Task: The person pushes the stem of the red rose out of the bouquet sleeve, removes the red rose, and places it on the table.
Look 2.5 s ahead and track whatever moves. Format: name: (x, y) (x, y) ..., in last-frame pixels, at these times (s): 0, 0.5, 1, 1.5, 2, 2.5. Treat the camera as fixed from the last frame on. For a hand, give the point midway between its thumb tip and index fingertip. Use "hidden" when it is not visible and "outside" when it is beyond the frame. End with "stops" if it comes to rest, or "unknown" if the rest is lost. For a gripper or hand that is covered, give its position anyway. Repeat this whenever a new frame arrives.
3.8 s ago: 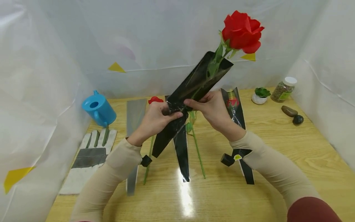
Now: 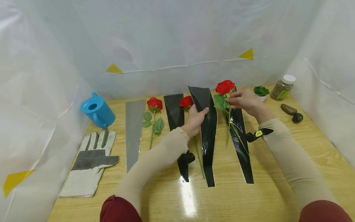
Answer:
red rose with thin stem: (234, 125) (234, 125) (234, 125) (237, 126) (236, 119) (240, 117)

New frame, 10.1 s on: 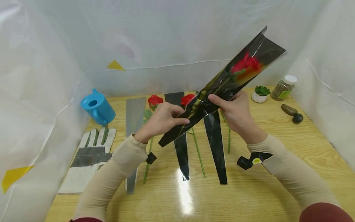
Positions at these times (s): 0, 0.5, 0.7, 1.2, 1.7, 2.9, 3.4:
red rose with thin stem: hidden (227, 84) (227, 85) (235, 79) (232, 81) (226, 81) (224, 85)

